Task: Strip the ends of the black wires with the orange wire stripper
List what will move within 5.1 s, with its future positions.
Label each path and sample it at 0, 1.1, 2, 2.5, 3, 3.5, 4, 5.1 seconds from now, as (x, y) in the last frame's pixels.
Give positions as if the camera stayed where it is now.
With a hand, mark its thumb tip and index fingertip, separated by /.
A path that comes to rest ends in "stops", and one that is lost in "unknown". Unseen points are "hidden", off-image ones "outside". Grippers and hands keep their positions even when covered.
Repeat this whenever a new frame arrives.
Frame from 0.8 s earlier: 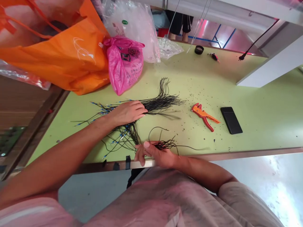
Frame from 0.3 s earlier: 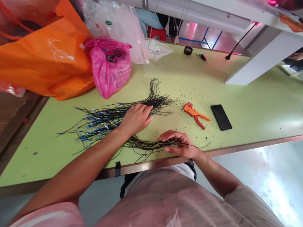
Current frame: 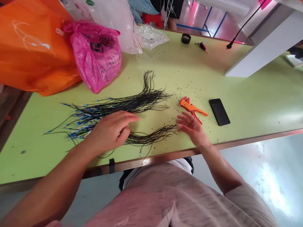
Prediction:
orange wire stripper: (191, 108) (191, 108) (191, 108) (191, 108) (191, 108) (191, 108) (192, 105) (188, 90)
left hand: (129, 126)/(142, 119) (123, 141)/(139, 135) (136, 137)/(141, 135) (129, 142)/(137, 137) (144, 115)/(143, 110) (148, 114)/(147, 112) (150, 111)/(151, 106) (158, 104)/(159, 104)
right hand: (179, 125)/(182, 113) (169, 134)/(169, 136) (148, 138)/(146, 135) (152, 136)/(150, 136) (161, 138)/(157, 134) (174, 103)/(168, 103) (181, 107)/(176, 107) (194, 89)/(181, 95)

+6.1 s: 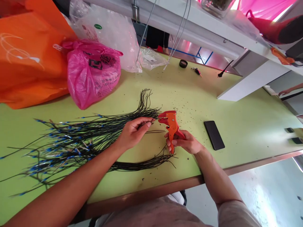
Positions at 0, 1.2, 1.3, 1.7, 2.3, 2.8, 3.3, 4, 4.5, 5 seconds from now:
orange wire stripper: (173, 127) (169, 130) (169, 130) (168, 131) (168, 131) (169, 131) (170, 128) (171, 129) (183, 121) (169, 130)
single black wire: (152, 120) (150, 126) (150, 126) (149, 126) (150, 126) (150, 127) (151, 123) (150, 123) (159, 140) (159, 139)
left hand: (152, 124)/(153, 122) (152, 127)/(151, 129) (152, 128)/(151, 129) (151, 129)/(149, 131) (152, 128)/(149, 132) (153, 130)/(149, 133) (153, 126)/(150, 130) (153, 126)/(151, 129) (161, 142)/(159, 145) (159, 141)/(160, 138)
right hand: (172, 143)/(167, 139) (167, 146)/(166, 145) (167, 146)/(165, 145) (165, 145)/(166, 146) (165, 146)/(166, 145) (165, 149)/(167, 149) (164, 143)/(168, 148) (176, 148)/(164, 144) (171, 138)/(172, 134) (165, 142)/(165, 138)

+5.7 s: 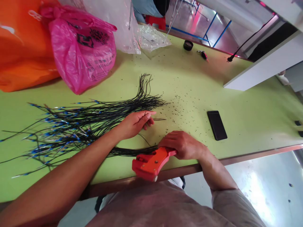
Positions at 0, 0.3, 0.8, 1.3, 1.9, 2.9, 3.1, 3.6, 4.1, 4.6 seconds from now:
orange wire stripper: (155, 162) (152, 172) (175, 117) (170, 121) (169, 121) (169, 122) (168, 120) (177, 112) (186, 106) (189, 103)
small bundle of black wires: (133, 153) (134, 154) (134, 155) (134, 155) (134, 155) (134, 155) (134, 155) (134, 155) (136, 156) (138, 157)
left hand: (154, 115)/(157, 116) (156, 118)/(157, 116) (155, 117)/(152, 123) (154, 115)/(151, 118) (155, 118)/(151, 119) (153, 118)/(151, 121) (151, 117)/(149, 121) (153, 120)/(153, 124) unknown
right hand: (163, 150)/(158, 149) (163, 157)/(156, 155) (174, 133)/(172, 131) (169, 137)/(167, 134) (166, 134)/(170, 137) (166, 135)/(170, 136) (163, 135)/(171, 136) (174, 126)/(172, 126) (179, 118)/(177, 117) (181, 116)/(180, 115)

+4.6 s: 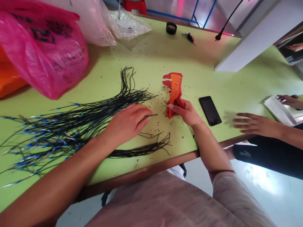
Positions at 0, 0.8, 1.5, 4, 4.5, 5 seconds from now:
orange wire stripper: (175, 91) (168, 101) (159, 110) (169, 131) stops
black smartphone: (210, 110) (210, 110) (210, 110) (210, 110) (212, 115) (141, 106)
single black wire: hidden (148, 108) (140, 104) hidden (132, 105) hidden
left hand: (150, 118)/(153, 116) (149, 111)/(147, 110) (142, 106)/(141, 109) unknown
right hand: (168, 105)/(168, 106) (166, 115)/(170, 116) (161, 126)/(158, 124) (173, 125)/(178, 109) (209, 122)/(216, 113) (138, 125)/(150, 98)

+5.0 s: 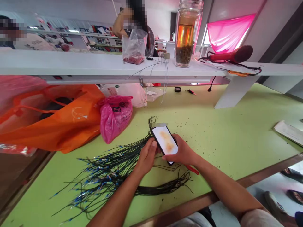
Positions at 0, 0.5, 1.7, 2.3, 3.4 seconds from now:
black smartphone: (165, 143) (162, 142) (163, 142) (163, 141) (218, 142)
left hand: (157, 140)/(161, 142) (154, 138)/(156, 142) (155, 139)/(158, 141) (156, 138)/(158, 144) (168, 145)/(163, 144)
right hand: (163, 158)/(168, 136) (170, 160)/(164, 141) (168, 161)/(165, 148) (165, 162)/(167, 134) (215, 152)/(225, 137)

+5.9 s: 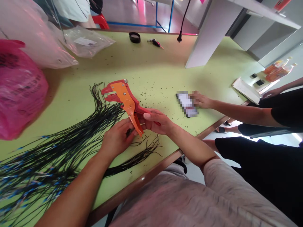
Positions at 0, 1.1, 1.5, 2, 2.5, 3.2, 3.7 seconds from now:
orange wire stripper: (127, 103) (127, 105) (128, 105) (128, 106) (133, 99) (133, 111) (127, 122)
single black wire: (134, 127) hidden hidden hidden (125, 122) (111, 121) (109, 121)
left hand: (135, 129)/(135, 130) (133, 131)/(136, 128) (132, 132)/(136, 132) (131, 132)/(135, 133) (126, 123)/(124, 122) (116, 122)/(114, 122) (114, 122)/(112, 125)
right hand: (140, 112)/(131, 116) (144, 107)/(139, 134) (144, 115)/(131, 128) (143, 119)/(130, 125) (143, 114)/(129, 111) (145, 126)/(142, 121) (142, 139)/(138, 134)

